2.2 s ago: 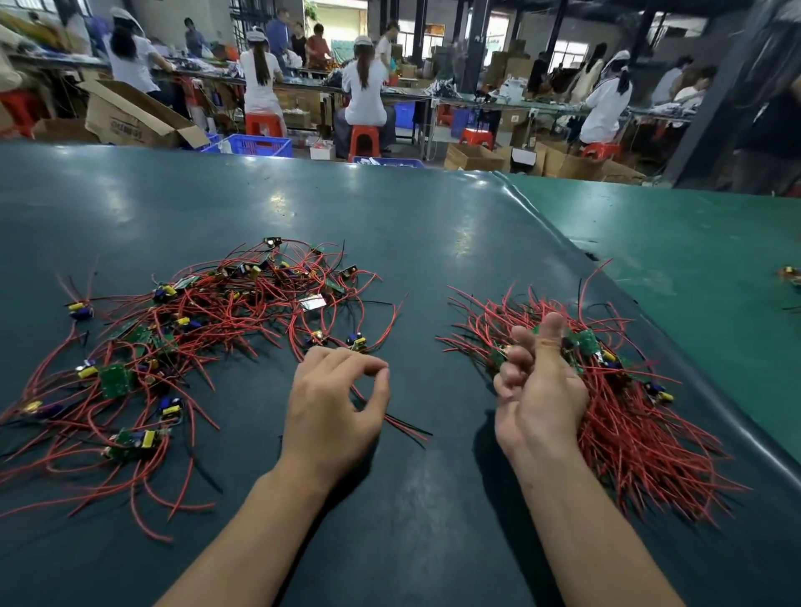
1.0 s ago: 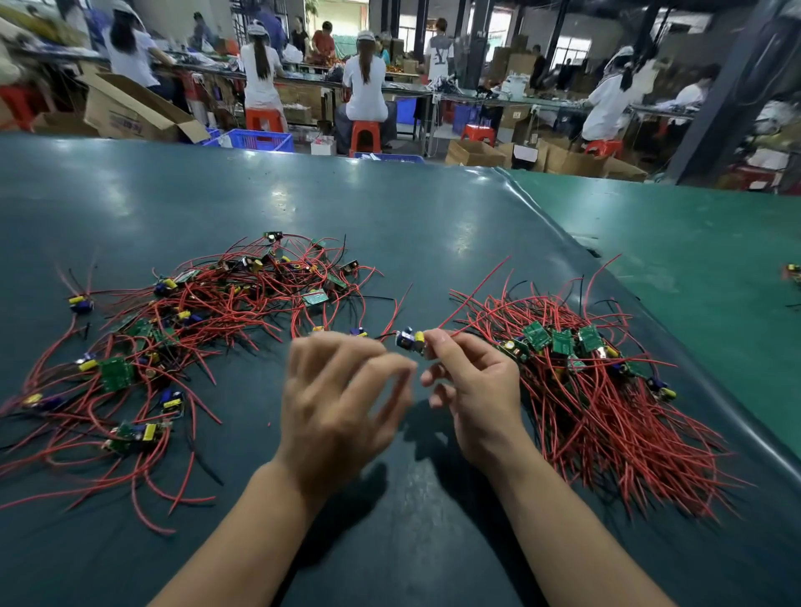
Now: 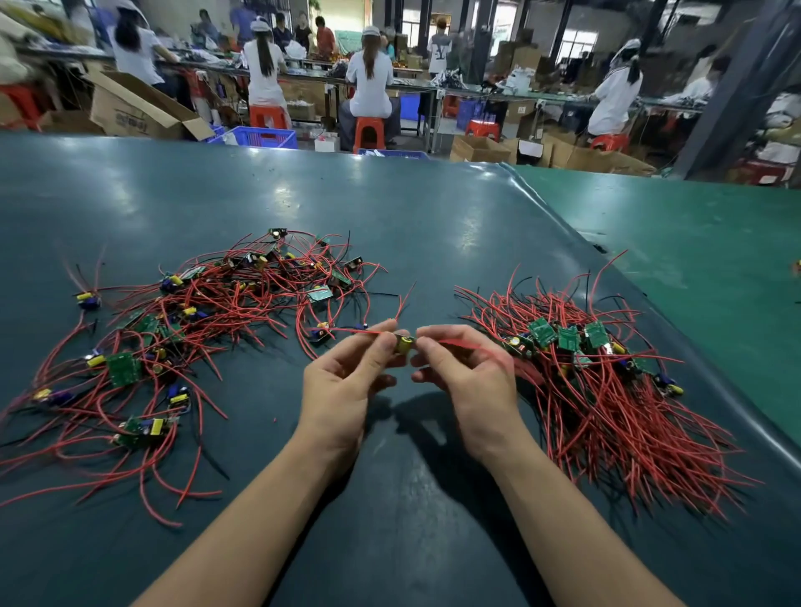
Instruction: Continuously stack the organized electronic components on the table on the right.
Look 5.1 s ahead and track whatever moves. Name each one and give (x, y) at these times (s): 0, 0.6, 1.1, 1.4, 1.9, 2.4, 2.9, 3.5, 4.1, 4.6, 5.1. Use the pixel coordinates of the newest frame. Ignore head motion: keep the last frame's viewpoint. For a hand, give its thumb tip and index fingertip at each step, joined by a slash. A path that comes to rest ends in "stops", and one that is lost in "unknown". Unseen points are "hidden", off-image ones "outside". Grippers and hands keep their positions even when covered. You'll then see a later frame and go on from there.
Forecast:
small circuit board with red wires: (403, 342) (405, 399) (390, 421) (387, 422) (355, 359) (379, 358) (399, 362) (375, 347) (388, 376) (560, 324) (594, 338)
left hand: (391, 340)/(400, 325) (422, 372)/(436, 400) (422, 386)/(430, 420) (417, 391)/(423, 427) (357, 321)/(385, 343) (368, 329)/(380, 351) (396, 351)/(396, 352) (374, 336)/(385, 352) (386, 342)/(373, 378) (413, 356)/(394, 394) (321, 352)/(321, 346)
right hand: (417, 346)/(417, 337) (415, 356)/(402, 368) (434, 330)/(433, 338) (448, 326)/(444, 308) (450, 320)/(464, 292) (398, 350)/(385, 350) (405, 348)/(395, 368) (489, 315)/(465, 332) (385, 382)/(378, 362) (530, 311)/(516, 335) (468, 323)/(440, 372)

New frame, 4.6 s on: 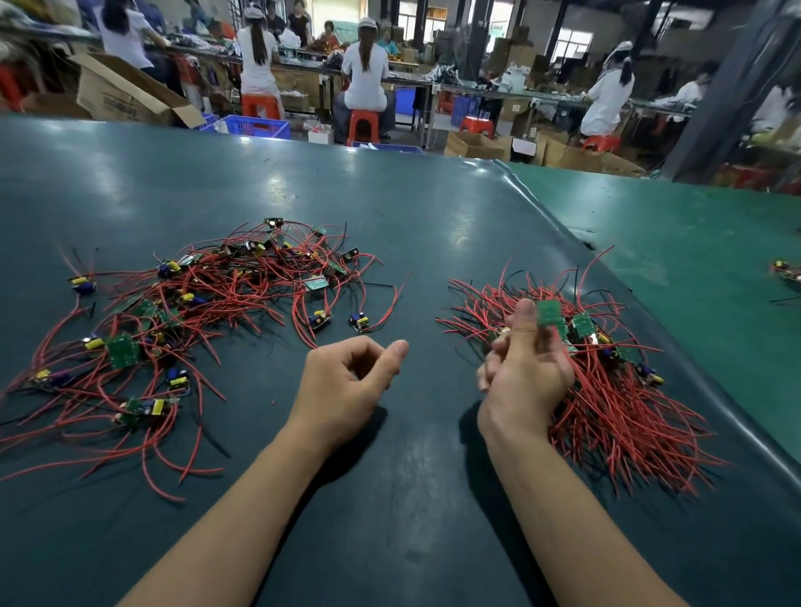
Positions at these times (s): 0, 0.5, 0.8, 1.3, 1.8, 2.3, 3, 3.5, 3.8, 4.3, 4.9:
small circuit board with red wires: (549, 314) (582, 328) stops
small circuit board with red wires: (315, 283) (315, 283) (315, 283) (318, 246) (321, 198) (399, 337) (386, 349) (399, 378) (411, 354) (408, 370) (406, 370)
left hand: (410, 343)/(390, 379) (318, 339)/(318, 333) (320, 327)/(320, 317) (310, 293)/(314, 289) (332, 187)/(320, 183) (399, 340)/(395, 328) (378, 329)/(378, 327) (403, 333)/(404, 359) (422, 353)/(415, 357) (411, 354)/(417, 367) (419, 370)/(400, 382)
right hand: (522, 301)/(508, 324) (462, 312)/(435, 358) (464, 319)/(440, 363) (446, 318)/(427, 362) (433, 325)/(416, 352) (410, 341)/(404, 331) (417, 343)/(402, 338) (406, 345)/(407, 345) (419, 331)/(417, 334) (412, 336)/(403, 346) (440, 316)/(431, 337)

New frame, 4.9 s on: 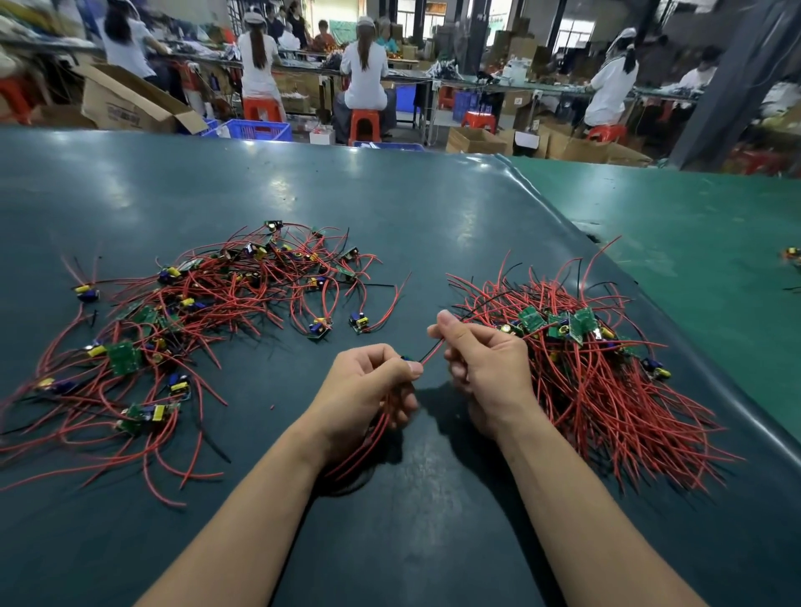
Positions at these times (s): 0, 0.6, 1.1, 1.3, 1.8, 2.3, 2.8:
small circuit board with red wires: (403, 370) (400, 388) (361, 308) (382, 319) (390, 325) (384, 336) (307, 311)
left hand: (418, 370)/(398, 382) (409, 393)/(388, 393) (361, 317)/(371, 314) (391, 337)/(386, 324) (379, 316)/(408, 326) (405, 339)/(402, 329) (316, 304)/(320, 305)
right hand: (438, 314)/(429, 336) (477, 300)/(458, 317) (384, 353)/(383, 336) (395, 340)/(391, 317) (411, 326)/(400, 316) (412, 324)/(402, 327) (545, 297)/(512, 310)

